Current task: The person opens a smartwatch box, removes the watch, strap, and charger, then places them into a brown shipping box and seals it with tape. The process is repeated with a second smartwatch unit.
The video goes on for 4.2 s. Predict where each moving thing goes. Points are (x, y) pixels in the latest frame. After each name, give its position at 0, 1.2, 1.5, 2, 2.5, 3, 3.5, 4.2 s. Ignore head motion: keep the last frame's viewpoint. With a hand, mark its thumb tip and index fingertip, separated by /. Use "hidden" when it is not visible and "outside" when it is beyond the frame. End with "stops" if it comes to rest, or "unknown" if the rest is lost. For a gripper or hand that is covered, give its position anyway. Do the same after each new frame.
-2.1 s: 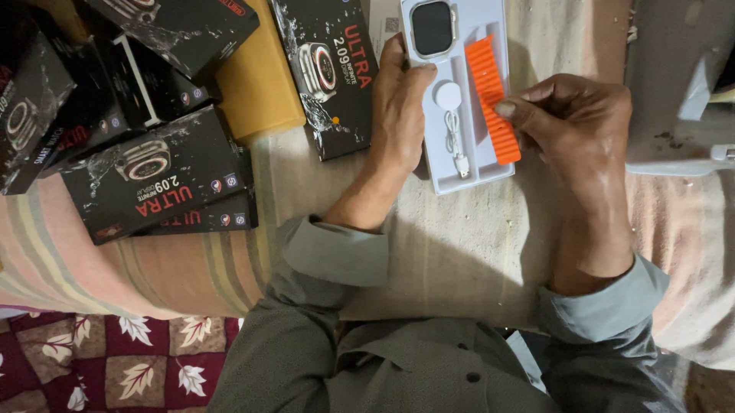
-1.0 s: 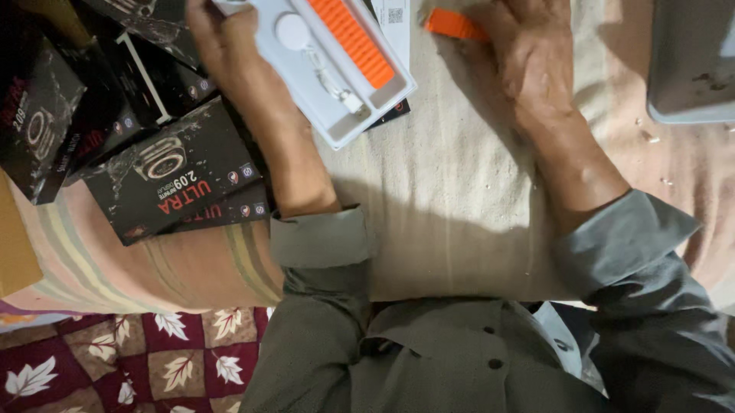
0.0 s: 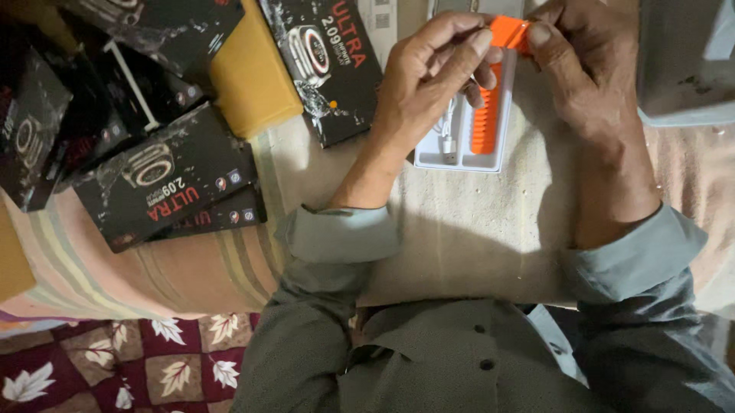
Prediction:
orange strap with buckle: (511, 33) (523, 46) (520, 46) (520, 34) (519, 34) (514, 46) (520, 52) (494, 73)
left hand: (480, 42)/(493, 26) (480, 62)/(478, 57) (470, 55)/(470, 54) (458, 32)/(472, 37) (493, 72)/(506, 48) (485, 65)/(500, 36) (502, 89)/(519, 55) (457, 42)/(461, 17)
right hand: (541, 24)/(535, 48) (515, 59)/(524, 48) (528, 47)/(529, 45) (536, 25)/(534, 31) (563, 4)/(534, 37) (548, 15)/(531, 38) (550, 14)/(530, 41) (508, 45)/(516, 31)

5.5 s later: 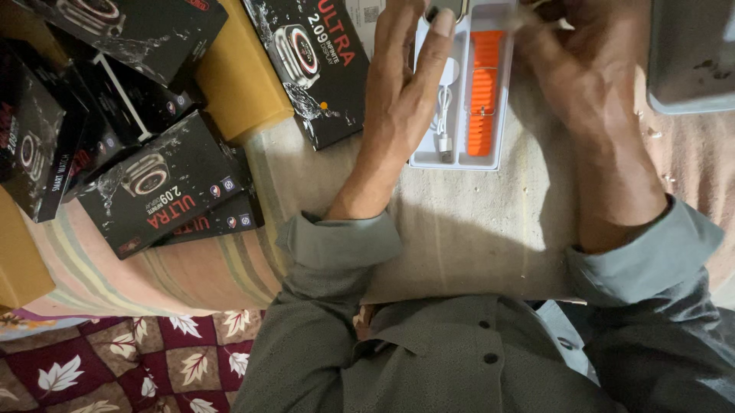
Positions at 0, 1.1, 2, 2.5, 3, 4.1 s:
white tray with watch and charger: (464, 75) (492, 60) stops
long orange strap: (480, 134) (516, 119) (522, 110) stops
orange strap with buckle: (486, 71) (501, 59) (512, 63) stops
white paper manual: (367, 17) (367, 17) (373, 12) hidden hidden (507, 54)
left hand: (447, 28)/outside (424, 29)/outside (395, 2)/outside (416, 8)/outside (440, 10)/outside (493, 48)/(498, 46)
right hand: (523, 20)/outside (532, 35)/(542, 2) outside/(580, 0) (552, 5)/(558, 33) (514, 21)/(517, 40) (544, 6)/(547, 21)

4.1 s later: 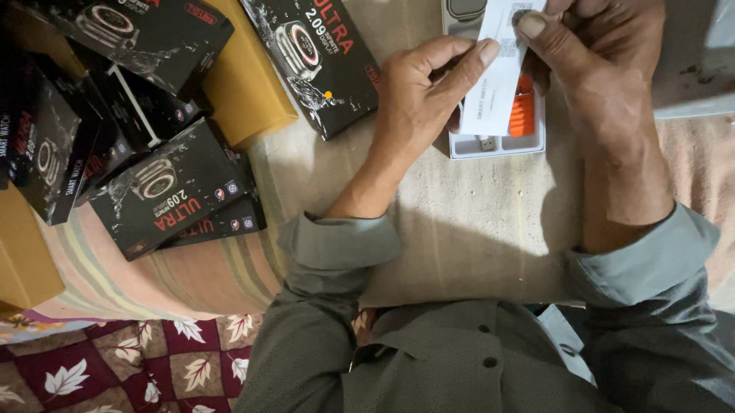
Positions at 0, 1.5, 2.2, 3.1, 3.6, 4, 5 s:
white tray with watch and charger: (495, 69) (524, 53) (575, 34) outside (720, 229) (695, 247) (637, 236)
long orange strap: (521, 115) (482, 123) (496, 110) (609, 241) (591, 266) (579, 282) (565, 284)
orange strap with buckle: (524, 83) (532, 78) (569, 78) outside (730, 259) (709, 274) (652, 260)
white paper manual: (500, 63) outside (721, 37) (634, 274) (699, 242) (652, 255) (592, 255)
black smartwatch box lid: (315, 55) (315, 55) (315, 55) (315, 55) (315, 55) (315, 55) outside
left hand: (486, 57)/(492, 56) (446, 51)/(446, 15) (450, 74)/(479, 32) (569, 169)/(621, 116) (579, 202)/(611, 155) (527, 224)/(570, 175) outside
right hand: (534, 17)/(538, 31) outside outside (665, 265)/(653, 265) outside/(725, 249) (695, 275)/(675, 250) (645, 256)/(620, 226)

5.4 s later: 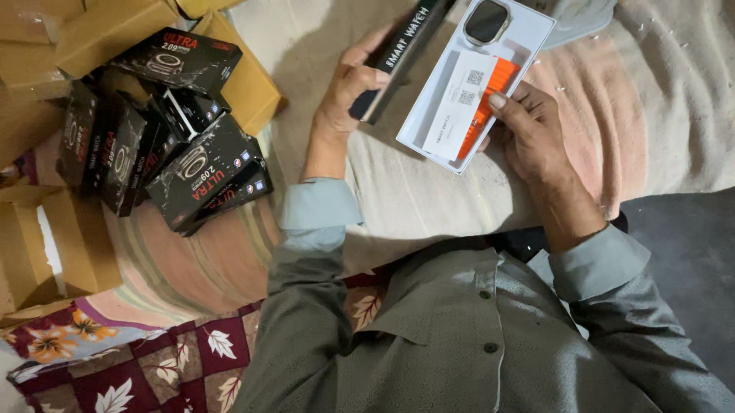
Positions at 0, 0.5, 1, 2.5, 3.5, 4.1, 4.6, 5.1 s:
white tray with watch and charger: (475, 80) (488, 72) (501, 60) hidden hidden hidden hidden hidden
long orange strap: (469, 142) (452, 116) hidden hidden hidden hidden hidden hidden
orange strap with buckle: (495, 89) (486, 70) hidden hidden hidden hidden hidden hidden
black smartwatch box lid: (402, 52) (464, 51) (479, 47) (458, 48) (452, 41) outside (481, 10) (480, 27)
left hand: (375, 76)/(399, 25) (444, 103)/(469, 23) (458, 120)/(487, 41) (384, 34)/(385, 60) (392, 48)/(395, 36) (431, 27)/(436, 13) (423, 40)/(433, 31) (382, 44)/(384, 37)
right hand: (497, 97)/(479, 92) (490, 76)/(468, 77) (502, 50)/(471, 54) (538, 29)/(511, 16) (471, 52)/(461, 49) (506, 20)/(501, 22) (485, 40)/(481, 33) (481, 45)/(481, 36)

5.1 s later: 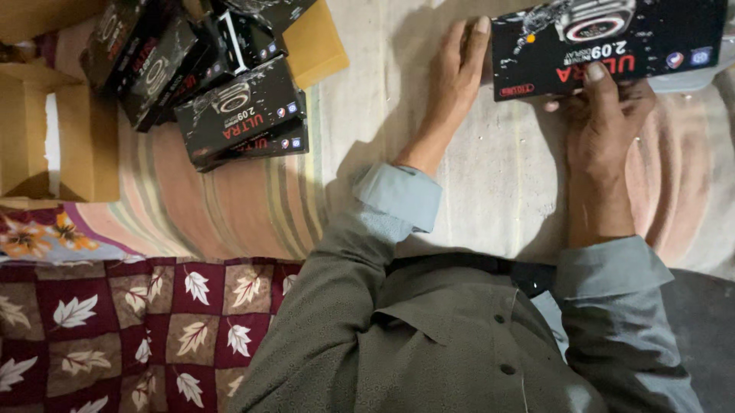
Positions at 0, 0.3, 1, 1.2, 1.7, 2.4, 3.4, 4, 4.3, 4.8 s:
black smartwatch box lid: (606, 44) (611, 38) (610, 49) (622, 55) (641, 57) (649, 128) (621, 148) (598, 185) (601, 182) (690, 168)
brown cardboard shipping box: (312, 40) (315, 15) (421, 42) (440, 38) (440, 55) (536, 39) (562, 51) (565, 77) (577, 70) (615, 93)
left hand: (484, 25)/(484, 18) (370, 32)/(335, 7) (443, 94)/(418, 56) (474, 80)/(454, 65) outside outside (597, 66)/(627, 42) (594, 132)/(600, 97) (623, 96)/(590, 79) (674, 47)/(681, 43)
right hand: (596, 64)/(598, 54) (605, 61)/(600, 56) (608, 67)/(596, 66) (625, 80)/(609, 77) (642, 83)/(633, 76) (651, 174)/(654, 91) (640, 182)/(636, 142) (633, 213)/(607, 177) (633, 218)/(617, 167) (712, 205)/(714, 155)

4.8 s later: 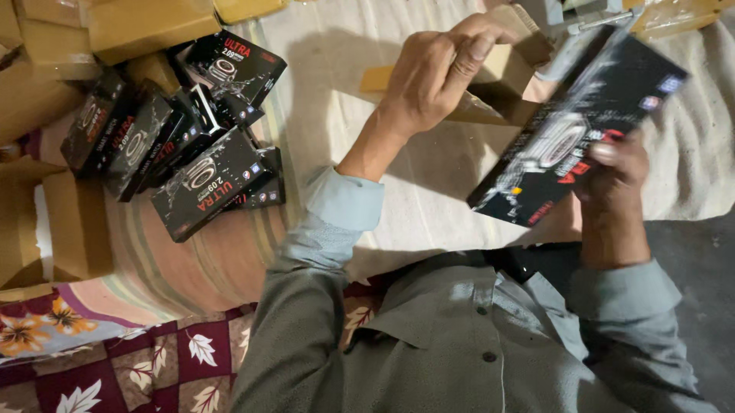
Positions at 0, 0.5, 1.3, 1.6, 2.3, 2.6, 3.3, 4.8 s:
black smartwatch box lid: (577, 128) (624, 59) (489, 59) (482, 54) (436, 51) (432, 39) hidden hidden
brown cardboard shipping box: (471, 83) (467, 84) (457, 68) (451, 64) (421, 58) (420, 55) (409, 66) (440, 93)
left hand: (487, 40)/(509, 36) (495, 11)/(495, 34) (465, 6)/(482, 3) (461, 46)/outside (417, 2)/outside (416, 0)/outside (408, 12)/(412, 11) (519, 107)/(527, 57)
right hand: (602, 154)/(591, 114) (615, 98)/(636, 71) (509, 81)/(574, 24) (485, 81)/(502, 51) (452, 58)/(442, 7) (457, 33)/outside (446, 38)/(445, 18) (601, 26)/(623, 45)

